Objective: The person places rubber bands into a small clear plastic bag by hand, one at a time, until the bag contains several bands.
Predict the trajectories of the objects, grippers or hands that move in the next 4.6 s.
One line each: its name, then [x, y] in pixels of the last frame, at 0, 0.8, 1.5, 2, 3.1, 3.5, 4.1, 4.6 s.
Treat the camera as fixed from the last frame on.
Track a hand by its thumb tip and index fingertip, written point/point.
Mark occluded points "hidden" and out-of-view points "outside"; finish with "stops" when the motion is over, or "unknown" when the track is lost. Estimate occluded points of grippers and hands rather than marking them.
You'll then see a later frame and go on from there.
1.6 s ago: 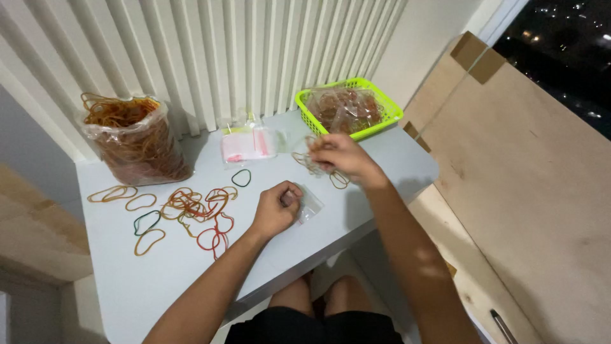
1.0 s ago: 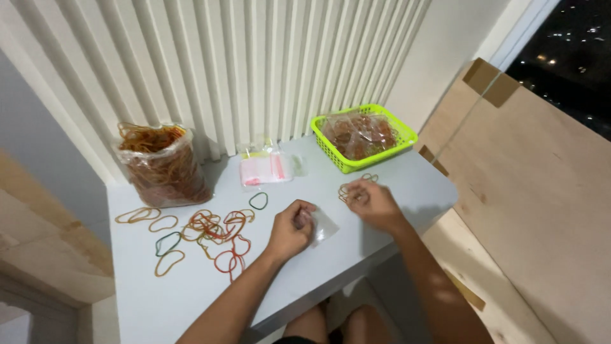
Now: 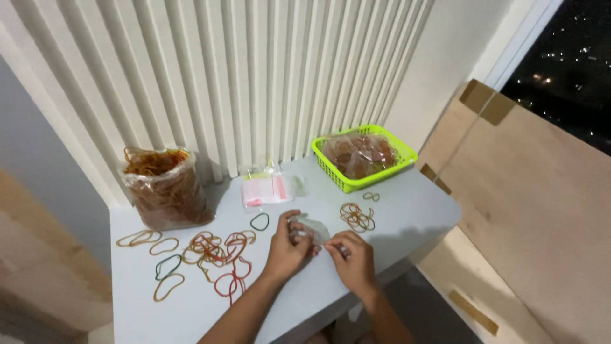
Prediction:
small clear plastic bag: [316, 234] [322, 235] [328, 242] [334, 240] [325, 246] [327, 246] [327, 249] [325, 254]
tan rubber band: hidden hidden hidden hidden [358, 219] [359, 219] [371, 201] [303, 217]
left hand: [309, 235]/[300, 214] [319, 248]/[316, 246] [320, 256]/[320, 244] [333, 262]/[343, 243] [320, 260]/[332, 229] [321, 259]/[333, 228] [324, 262]/[333, 229] [325, 266]/[332, 236]
right hand: [327, 245]/[328, 247] [324, 247]/[330, 246] [325, 251]/[330, 240] [336, 247]/[337, 245] [358, 222]/[354, 211] [361, 219]/[360, 217] [376, 189]/[375, 184] [364, 186]/[367, 184]

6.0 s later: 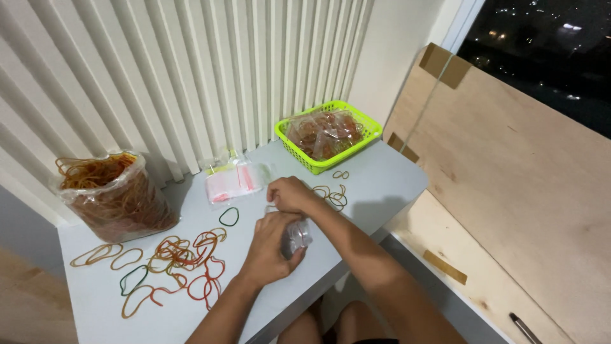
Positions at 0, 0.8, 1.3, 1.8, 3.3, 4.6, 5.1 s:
small clear plastic bag: [298, 235] [285, 223] [285, 224] [284, 226] [284, 223] [293, 228] [294, 226]
tan rubber band: [271, 205] [296, 210] [287, 218] hidden [288, 221] hidden hidden
left hand: [301, 251]/[302, 220] [288, 236]/[280, 200] [291, 235]/[286, 206] [288, 236]/[288, 206] [288, 232]/[285, 203] [294, 244]/[293, 201] [300, 239]/[292, 207]
right hand: [281, 199]/[269, 203] [304, 204]/[299, 198] [285, 222]/[294, 199] [285, 218]/[295, 215] [294, 218]/[295, 212] [291, 215]/[294, 214] [296, 223]/[299, 209]

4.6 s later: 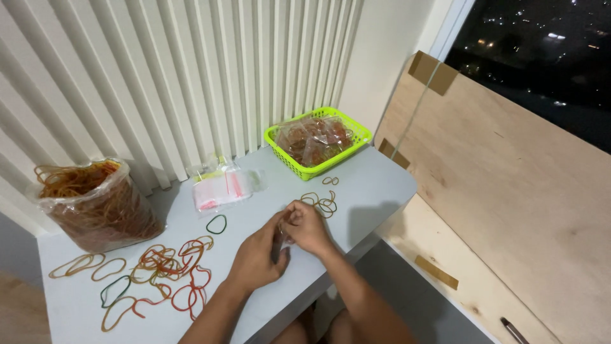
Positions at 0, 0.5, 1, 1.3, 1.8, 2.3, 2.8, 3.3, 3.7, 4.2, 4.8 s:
small bunch of tan rubber bands: [327, 205] [327, 205] [327, 205] [327, 205] [327, 205] [321, 204] [282, 231] [282, 229] [278, 230] stops
left hand: [284, 252]/[284, 209] [291, 247]/[282, 215] [298, 249]/[288, 216] [304, 253]/[296, 221] [285, 243]/[274, 211] [287, 245]/[281, 215] [288, 245]/[281, 218] [284, 245]/[280, 217] [284, 245]/[279, 217] [291, 245]/[280, 213] [286, 241]/[278, 216]
right hand: [282, 223]/[285, 221] [287, 231]/[290, 217] [292, 236]/[291, 222] [289, 230]/[288, 223] [324, 202]/[329, 193] [330, 197]/[329, 192] [284, 231]/[287, 225] [282, 233]/[281, 232] [286, 225]/[285, 223] [285, 229]/[281, 225] [279, 240]/[281, 228]

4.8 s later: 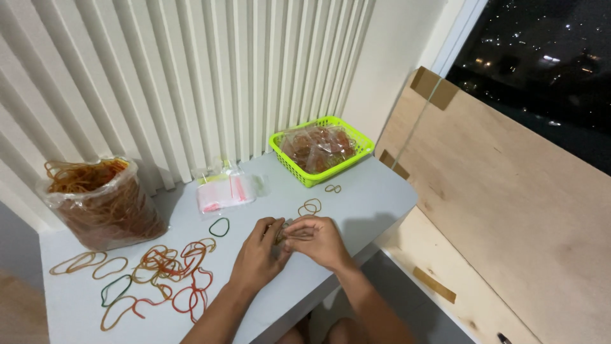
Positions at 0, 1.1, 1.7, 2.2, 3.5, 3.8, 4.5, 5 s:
left hand: [290, 246]/[282, 220] [287, 249]/[289, 224] [275, 237]/[278, 227] [275, 242]/[284, 223] [271, 236]/[271, 234] [279, 247]/[283, 235] [282, 254]/[288, 240] [288, 245]/[279, 216]
right hand: [283, 244]/[285, 233] [291, 230]/[290, 231] [285, 233]/[293, 231] [283, 233]/[283, 227] [281, 248]/[285, 233] [290, 240]/[290, 234] [287, 235]/[289, 235] [311, 208]/[310, 198]

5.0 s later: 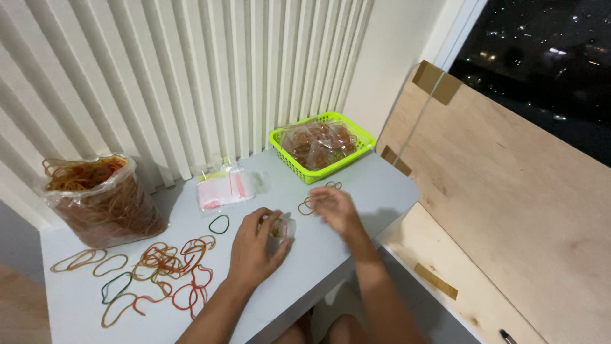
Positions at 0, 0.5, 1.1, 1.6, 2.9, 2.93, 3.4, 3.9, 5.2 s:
pair of tan rubber band loops: [307, 205] [308, 209] [286, 225] [282, 229] hidden hidden hidden hidden hidden
right hand: [311, 204]/[310, 194] [319, 206]/[317, 206] [290, 225]/[290, 224] [287, 229]/[287, 224] [285, 232]/[280, 234] [285, 231]/[280, 231] [283, 229]/[292, 212] [280, 229]/[283, 222] [287, 234]/[279, 230]

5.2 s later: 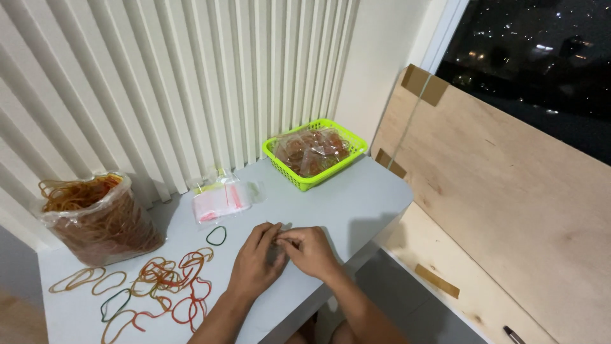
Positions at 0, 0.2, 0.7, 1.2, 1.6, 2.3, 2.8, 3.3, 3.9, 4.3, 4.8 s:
small clear plastic bag: [278, 244] [278, 248] [281, 235] [279, 244] [278, 244] [271, 250] [275, 249] [271, 248] [274, 247] [273, 250] [273, 257]
left hand: [281, 253]/[279, 224] [282, 253]/[280, 225] [273, 245]/[264, 217] [273, 237]/[279, 232] [272, 235]/[276, 231] [262, 227]/[266, 237] [271, 234]/[274, 236] [263, 231]/[266, 231] [268, 236]/[270, 238] [267, 233]/[270, 241] [270, 237]/[275, 238]
right hand: [282, 242]/[274, 238] [289, 251]/[277, 248] [293, 236]/[291, 234] [286, 240]/[284, 240] [279, 243]/[275, 234] [274, 246]/[278, 243] [283, 235]/[284, 233] [283, 239]/[283, 227] [280, 240]/[281, 244] [281, 242]/[283, 245] [284, 245]/[284, 246]

